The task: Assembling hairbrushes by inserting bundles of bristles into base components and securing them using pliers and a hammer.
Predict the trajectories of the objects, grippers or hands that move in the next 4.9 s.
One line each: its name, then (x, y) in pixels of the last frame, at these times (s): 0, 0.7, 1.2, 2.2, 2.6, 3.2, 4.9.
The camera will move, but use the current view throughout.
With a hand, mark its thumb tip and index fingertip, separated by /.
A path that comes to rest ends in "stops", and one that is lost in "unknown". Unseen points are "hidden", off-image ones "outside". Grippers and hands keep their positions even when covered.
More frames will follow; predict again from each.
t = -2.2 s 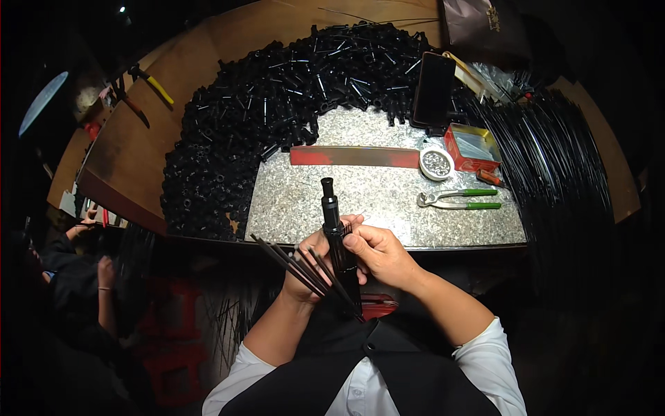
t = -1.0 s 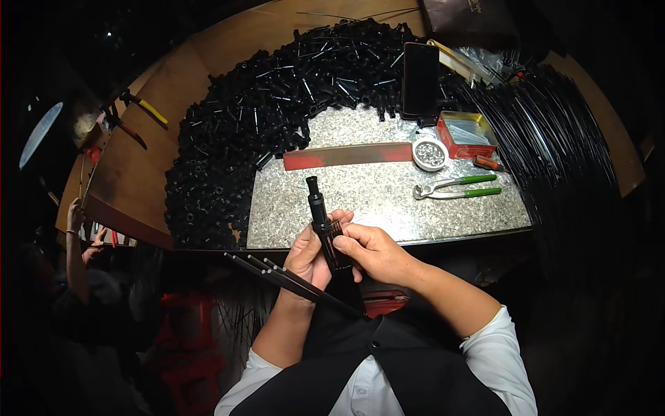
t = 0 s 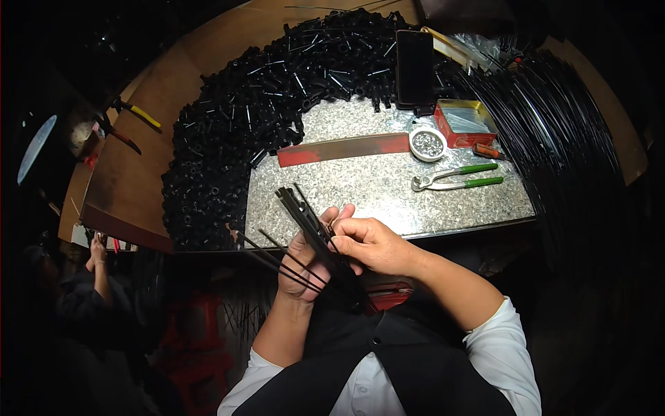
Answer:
bundle of black rods with plastic sleeve: (324, 248) (275, 231) (260, 235) (249, 242) (247, 242) (265, 251) (274, 256)
green-handled pliers: (453, 178) (453, 178) (453, 178) (453, 178) (453, 178) (453, 178) (370, 213)
left hand: (315, 239)/(326, 222) (278, 245)/(275, 224) (273, 239)/(264, 229) (275, 240)/(254, 223) (274, 244)/(265, 236) (288, 248)/(278, 242) (324, 283)/(292, 234)
right hand: (329, 242)/(340, 255) (289, 244)/(309, 247) (287, 249)/(295, 237) (278, 248)/(289, 243) (279, 252)/(285, 242) (296, 258)/(297, 232) (397, 209)/(402, 191)

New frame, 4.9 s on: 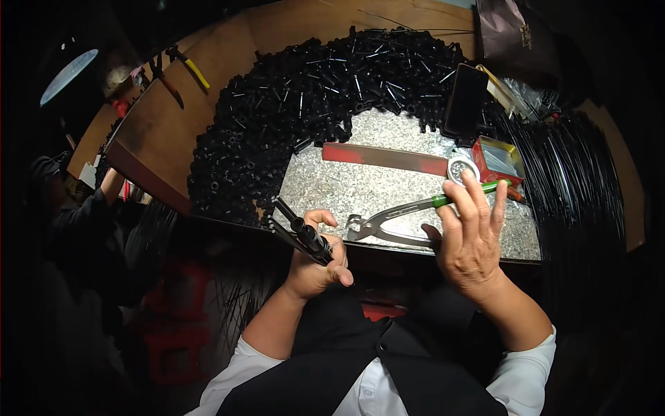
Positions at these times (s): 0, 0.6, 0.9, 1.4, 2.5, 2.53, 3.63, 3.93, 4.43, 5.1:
bundle of black rods with plastic sleeve: (310, 240) (314, 236) (320, 249) (323, 241) (339, 244) (343, 245) (336, 237) (340, 236) (334, 248) (339, 249)
green-handled pliers: (410, 222) (399, 246) (388, 281) (389, 283) (411, 267) (411, 267) (423, 238) (419, 245) (412, 264) (408, 276)
left hand: (355, 277)/(330, 224) (361, 266)/(338, 230) (341, 290)/(350, 249) (357, 287)/(355, 251) (372, 292)/(355, 242) (374, 293)/(356, 242) (362, 273)/(351, 253) (372, 270)/(360, 248) (358, 289)/(353, 254) (367, 292)/(374, 250)
right hand: (434, 224)/(446, 209) (423, 252)/(431, 238) (404, 302)/(408, 284) (408, 308)/(398, 291) (439, 265)/(450, 259) (442, 265)/(452, 259) (449, 233)/(468, 230) (452, 241)/(467, 244) (450, 263)/(463, 258) (430, 305)/(442, 270)

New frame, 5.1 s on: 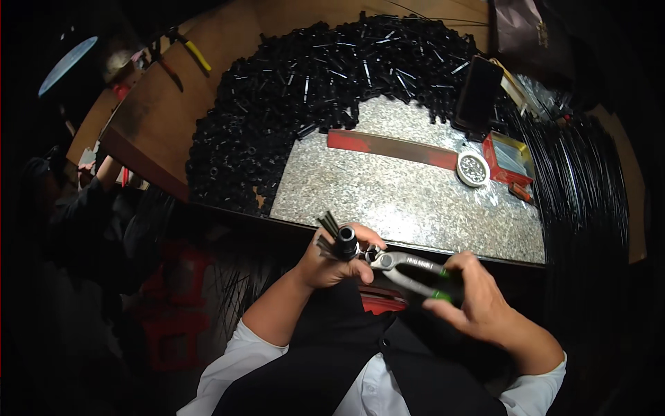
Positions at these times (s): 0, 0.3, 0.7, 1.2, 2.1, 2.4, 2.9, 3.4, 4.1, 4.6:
bundle of black rods with plastic sleeve: (342, 243) (359, 248) (361, 237) (370, 248) (353, 240) (348, 249) (342, 249) (345, 246) (358, 245) (358, 245)
green-handled pliers: (414, 275) (416, 297) (418, 284) (429, 265) (424, 256) (473, 157) (453, 158) (458, 144) (410, 242) (401, 246)
left hand: (370, 290)/(379, 245) (376, 295)/(388, 260) (381, 280)/(388, 248) (394, 288)/(394, 248) (382, 278)/(378, 238) (384, 287)/(374, 235) (381, 286)/(369, 231) (385, 281)/(372, 230) (393, 285)/(379, 228) (391, 289)/(379, 228)
right hand: (433, 305)/(449, 269) (436, 316)/(437, 320) (446, 301)/(440, 310) (458, 280)/(443, 244) (436, 267)/(442, 254) (492, 176)/(494, 170) (475, 173)/(477, 167) (478, 162)/(482, 158) (379, 259)/(382, 248) (377, 262)/(374, 250)

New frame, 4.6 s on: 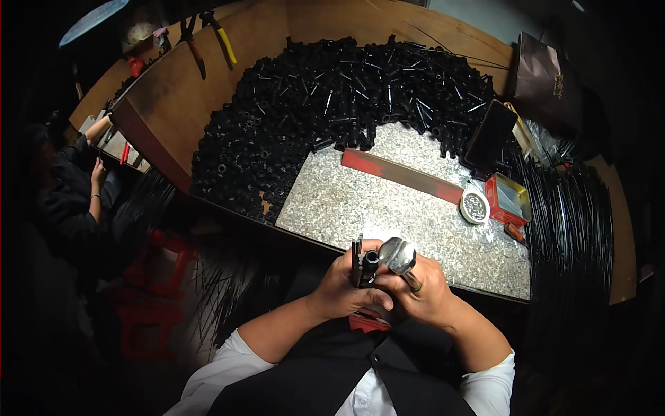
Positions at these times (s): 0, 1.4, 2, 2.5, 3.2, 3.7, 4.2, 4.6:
bundle of black rods with plastic sleeve: (365, 266) (311, 252) (333, 256) (331, 258) (326, 269) (253, 221) (430, 280) (413, 287)
green-handled pliers: (406, 271) (388, 283) (395, 283) (394, 287) (387, 301) (449, 244) (495, 265) (495, 265)
left hand: (393, 311)/(385, 252) (337, 291)/(356, 252) (365, 304)/(371, 263) (362, 304)/(371, 260) (366, 304)/(368, 276) (216, 216)/(289, 198) (300, 228)/(373, 233) (395, 282)/(393, 235)
right hand: (381, 284)/(382, 273) (418, 303)/(399, 264) (422, 289)/(404, 262) (420, 298)/(402, 263) (419, 320)/(394, 281) (441, 274)/(451, 242) (517, 306)/(494, 278) (386, 305)/(399, 303)

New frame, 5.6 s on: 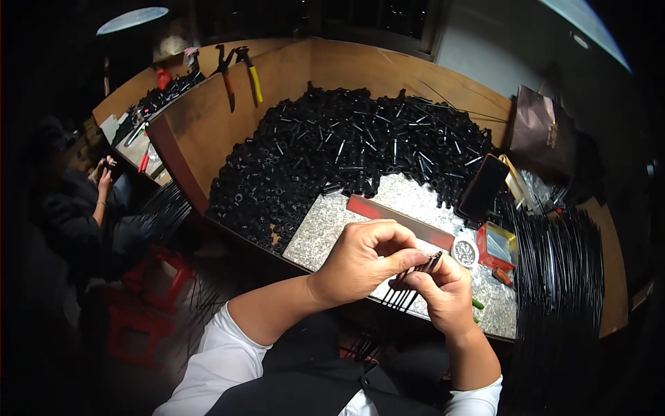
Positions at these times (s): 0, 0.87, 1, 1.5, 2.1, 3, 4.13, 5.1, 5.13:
bundle of black rods with plastic sleeve: (408, 284) (410, 269) (414, 270) (420, 275) (408, 278) (403, 281) stops
black plastic notched cap: hidden hidden hidden hidden (407, 237) (409, 248) (410, 249) (413, 255) (412, 249)
left hand: (414, 256)/(415, 253) (296, 189)/(296, 184) (300, 192)/(301, 186) (328, 182)/(329, 169) (398, 243)/(411, 225) (400, 249)/(413, 238) (397, 254)/(408, 242) (411, 255)/(425, 220) (408, 251)/(418, 218)
right hand: (410, 274)/(411, 272) (419, 256)/(417, 255) (424, 255)/(422, 254) (426, 255)/(428, 258) (413, 262)/(410, 262) (408, 265)/(398, 265) (406, 264)/(396, 269) (410, 283)/(387, 272) (406, 276)/(390, 269)

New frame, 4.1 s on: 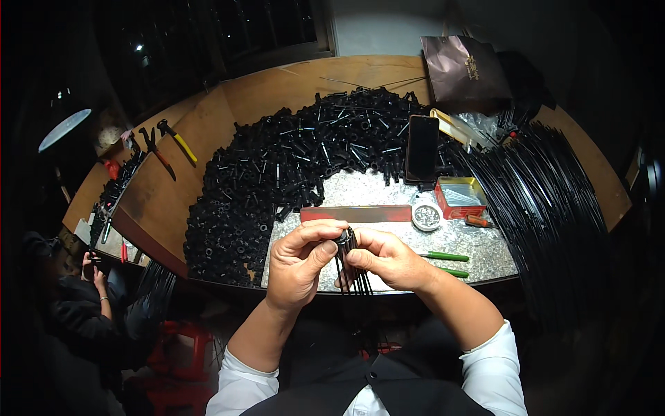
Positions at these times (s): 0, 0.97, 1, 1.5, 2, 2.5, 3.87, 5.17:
bundle of black rods with plastic sleeve: (353, 270) (356, 274) (355, 271) (337, 280) (320, 276) (313, 275) (328, 298) (335, 317)
green-handled pliers: (435, 262) (435, 262) (435, 262) (435, 262) (435, 262) (405, 257) (363, 273) (373, 324)
black plastic notched cap: (346, 238) (350, 243) (347, 237) (326, 248) (317, 267) (310, 267) (324, 292) (330, 312)
left hand: (334, 248)/(337, 234) (340, 245)/(349, 208) (337, 241)/(343, 208) (332, 260)/(331, 239) (333, 261)/(325, 255) (324, 260)/(311, 251) (358, 296)/(337, 278) (357, 344)/(351, 313)
right hand: (349, 253)/(345, 261) (356, 268)/(339, 266) (352, 264)/(341, 263) (334, 272)/(343, 262) (330, 275)/(337, 255) (413, 267)/(423, 253) (395, 266)/(404, 257) (409, 345)/(396, 317)

